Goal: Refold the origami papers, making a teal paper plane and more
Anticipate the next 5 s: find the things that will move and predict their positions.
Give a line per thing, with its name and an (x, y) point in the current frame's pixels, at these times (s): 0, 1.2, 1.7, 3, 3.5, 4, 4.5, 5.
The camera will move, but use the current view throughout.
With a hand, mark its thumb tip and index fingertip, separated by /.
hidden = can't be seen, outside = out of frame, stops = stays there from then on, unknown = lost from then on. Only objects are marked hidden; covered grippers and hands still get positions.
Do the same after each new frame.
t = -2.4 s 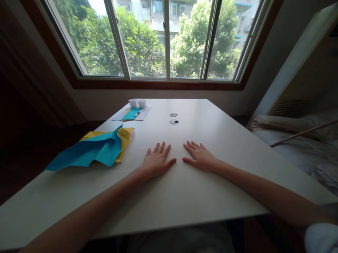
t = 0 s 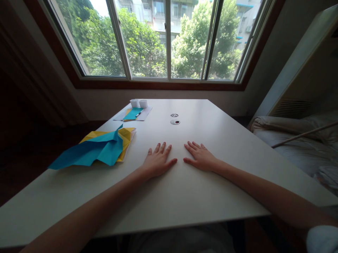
large creased teal origami paper: (96, 150) (96, 150) (96, 150) (111, 146) (141, 149) (172, 153) (181, 162) (182, 162)

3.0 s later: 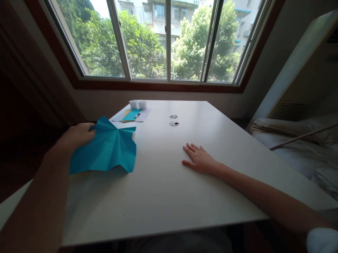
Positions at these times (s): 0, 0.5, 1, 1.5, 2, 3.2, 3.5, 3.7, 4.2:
large creased teal origami paper: (107, 148) (138, 151) (170, 155) (178, 165) (179, 165) stops
right hand: (182, 162)/(183, 147) (183, 153)/(183, 145) (185, 156)/(184, 154) (182, 160)/(185, 151) (182, 159)/(178, 151) (180, 169)/(178, 149) (188, 177)/(181, 148) (188, 175)/(183, 147) (185, 157)/(184, 151)

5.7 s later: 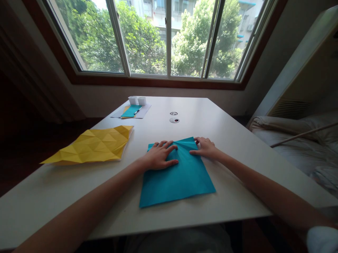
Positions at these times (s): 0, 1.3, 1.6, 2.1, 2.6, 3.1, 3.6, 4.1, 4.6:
large creased teal origami paper: (176, 172) (175, 174) (175, 174) (173, 173) (173, 172) (173, 172) (173, 173) (174, 173) (191, 167)
left hand: (178, 162)/(178, 149) (175, 162)/(174, 146) (174, 163)/(174, 145) (174, 162)/(176, 153) (174, 169)/(178, 156) (174, 169)/(178, 155) (174, 169)/(177, 155) (175, 168)/(178, 155) (175, 162)/(176, 161)
right hand: (188, 152)/(192, 141) (189, 155)/(181, 154) (188, 159)/(181, 159) (190, 163)/(180, 160) (185, 153)/(183, 146) (173, 143)/(176, 138) (191, 157)/(190, 147) (192, 162)/(182, 160) (186, 158)/(186, 154)

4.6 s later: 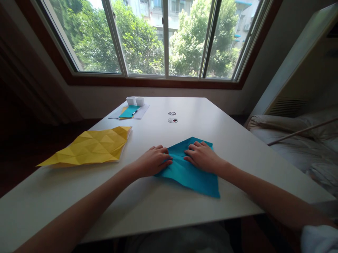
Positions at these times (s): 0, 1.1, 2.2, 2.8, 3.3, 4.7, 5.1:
large creased teal origami paper: (189, 167) (177, 149) (179, 151) (176, 149) stops
left hand: (173, 162)/(174, 161) (170, 163)/(170, 148) (175, 169)/(173, 150) (176, 171)/(173, 150) (177, 170)/(173, 150) (180, 167)/(172, 151) (181, 167)/(172, 151)
right hand: (184, 158)/(185, 154) (200, 157)/(185, 154) (200, 158)/(189, 157) (191, 150)/(193, 153) (188, 152)/(184, 150) (193, 147)/(193, 139) (184, 176)/(174, 158)

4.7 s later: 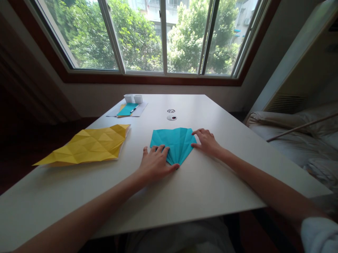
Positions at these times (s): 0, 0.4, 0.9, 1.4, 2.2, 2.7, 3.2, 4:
large creased teal origami paper: (173, 143) (174, 144) (177, 144) (185, 147) (191, 151) (192, 152) (194, 153) (197, 156)
left hand: (179, 164)/(171, 148) (179, 164)/(171, 148) (177, 164)/(170, 147) (166, 162)/(174, 154) (170, 162)/(174, 152) (168, 156)/(170, 149) (172, 154)/(174, 148) (178, 161)/(181, 152)
right hand: (192, 143)/(192, 136) (183, 172)/(173, 155) (183, 165)/(175, 152) unknown

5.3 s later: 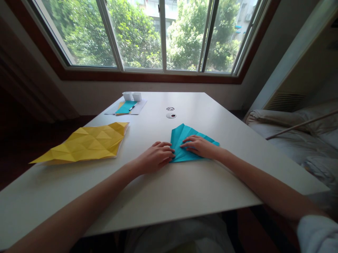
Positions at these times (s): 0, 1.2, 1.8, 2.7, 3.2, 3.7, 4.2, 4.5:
large creased teal origami paper: (189, 144) (176, 144) (178, 144) (176, 144) (177, 143) (182, 138) (183, 163) (182, 163)
left hand: (171, 159)/(176, 159) (176, 168)/(182, 165) (176, 168)/(181, 164) (176, 171)/(184, 169) (174, 171)/(184, 168) (166, 157)/(169, 159) (167, 149)/(164, 144) (168, 149)/(167, 145)
right hand: (187, 149)/(180, 148) (191, 142)/(190, 140) (185, 144)/(186, 143) (184, 145)/(188, 138) (194, 134)/(193, 130) (190, 148)/(184, 145) (178, 169)/(171, 162) (175, 170)/(168, 159)

